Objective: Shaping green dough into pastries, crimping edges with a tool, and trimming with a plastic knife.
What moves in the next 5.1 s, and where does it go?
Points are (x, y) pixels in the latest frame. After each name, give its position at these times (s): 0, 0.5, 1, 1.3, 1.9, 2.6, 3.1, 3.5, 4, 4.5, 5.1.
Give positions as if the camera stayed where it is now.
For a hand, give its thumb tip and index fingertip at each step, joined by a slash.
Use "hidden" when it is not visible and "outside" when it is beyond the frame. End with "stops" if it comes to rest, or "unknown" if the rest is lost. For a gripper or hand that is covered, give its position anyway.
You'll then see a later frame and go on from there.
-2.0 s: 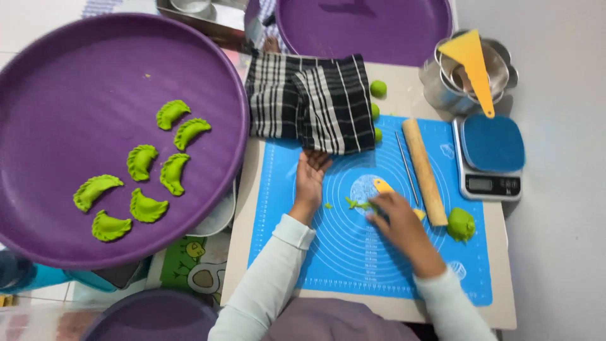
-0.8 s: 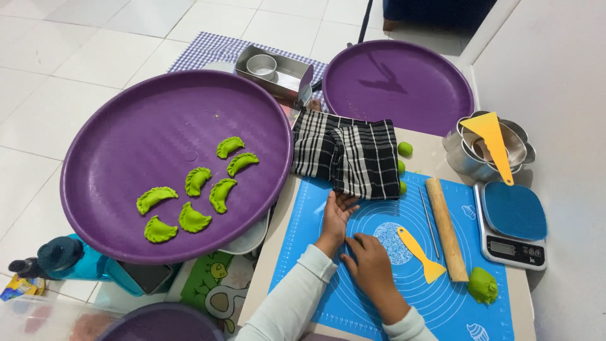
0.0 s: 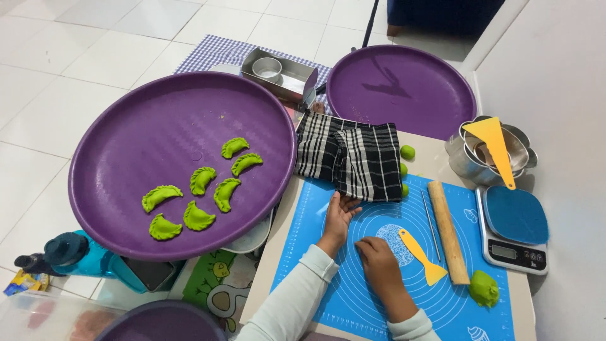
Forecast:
small bunch of green dough scraps: hidden hidden (376, 262) hidden hidden hidden hidden (383, 242) (390, 239) (387, 243) (388, 236)
right hand: (358, 250)/(357, 241) (368, 266)/(364, 246) (379, 266)/(373, 253) (391, 271)/(375, 253) (374, 252)/(369, 250) (377, 246)/(372, 237) (371, 248)/(371, 239) (388, 240)/(376, 233) (382, 237)/(382, 226) (388, 239)/(380, 237) (388, 237)/(382, 224)

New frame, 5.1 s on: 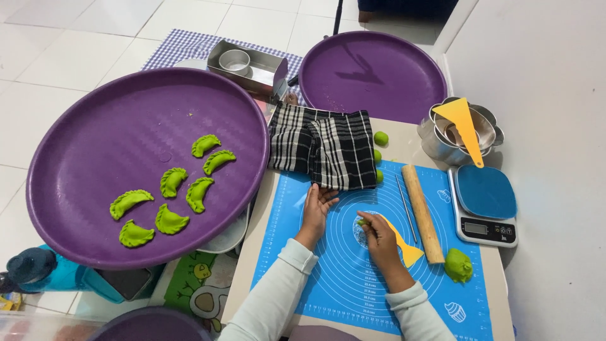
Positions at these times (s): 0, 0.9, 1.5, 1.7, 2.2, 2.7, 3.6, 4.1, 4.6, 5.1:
small bunch of green dough scraps: (364, 223) (373, 229) (421, 225) (465, 225) hidden hidden hidden (447, 235) stops
green dough ball: (381, 138) (381, 138) (381, 138) (381, 138) (381, 138) (379, 137) (397, 132) (345, 204) (296, 182) (305, 180)
black and white plaid cloth: (323, 145) (323, 145) (323, 145) (323, 145) (323, 145) (323, 145) (323, 145) (323, 145) (323, 145) (357, 146)
left hand: (313, 184)/(325, 183) (312, 184)/(325, 185) (311, 185)/(325, 186) (313, 184)/(327, 185) (314, 184)/(326, 186) (316, 185)/(325, 183) (321, 184)/(331, 187) (353, 205)/(354, 198) (298, 177)/(294, 173) (314, 180)/(306, 172)
right hand: (364, 223)/(358, 211) (360, 224)/(361, 228) (424, 228)/(414, 221) (469, 233)/(465, 215) (439, 222)/(432, 216) (378, 141)/(379, 129) (403, 126)/(400, 124) (348, 217)/(346, 194) (320, 184)/(321, 182) (436, 168)/(454, 168)

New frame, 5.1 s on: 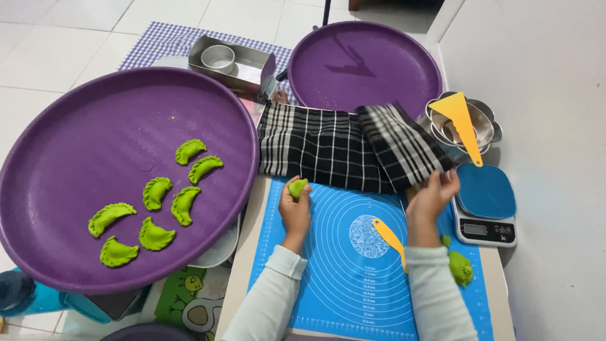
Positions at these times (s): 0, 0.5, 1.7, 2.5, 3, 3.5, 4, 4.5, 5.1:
green dough ball: (297, 188) (371, 225) (367, 235) (366, 233) (367, 233) (363, 234) (368, 232) (368, 234) (351, 215)
left hand: (307, 187)/(298, 179) (370, 233)/(372, 211) (373, 249)/(360, 237) (366, 244)/(356, 242) (370, 241)/(360, 226) (364, 240)/(361, 233) (365, 241)/(364, 236) (364, 242)/(365, 224) (347, 222)/(349, 215)
right hand: (434, 171)/(453, 170) (392, 205)/(366, 221) (373, 206)/(366, 230) (375, 207)/(361, 227) (373, 207)/(367, 230) (367, 220)/(359, 230) (404, 203)/(373, 224) (380, 209)/(369, 229) (351, 211)/(350, 210)

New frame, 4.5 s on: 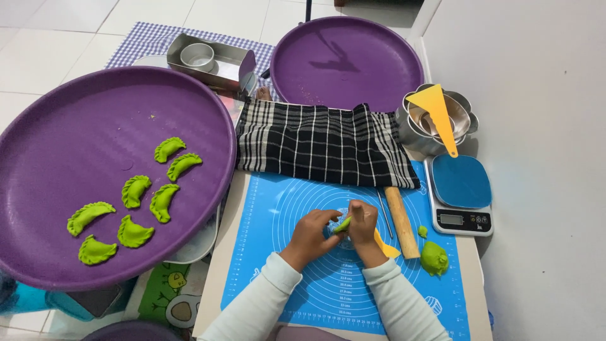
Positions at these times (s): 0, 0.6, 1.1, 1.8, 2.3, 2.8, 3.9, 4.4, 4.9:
green dough ball: (343, 224) (326, 207) (328, 210) (322, 207) (329, 210) (340, 216) (323, 209) stops
left hand: (341, 233)/(342, 215) (325, 214)/(326, 208) (330, 214)/(326, 221) (321, 205)/(320, 204) (327, 215)/(328, 215) (341, 229)/(337, 219) (331, 215)/(322, 194) (325, 210)/(324, 207) (323, 208)/(322, 206)
right hand: (357, 201)/(348, 221) (328, 203)/(328, 202) (323, 212)/(334, 186) (329, 202)/(326, 205) (341, 204)/(334, 191) (358, 195)/(347, 215) (329, 203)/(328, 205) (325, 204)/(324, 200) (332, 199)/(326, 204)

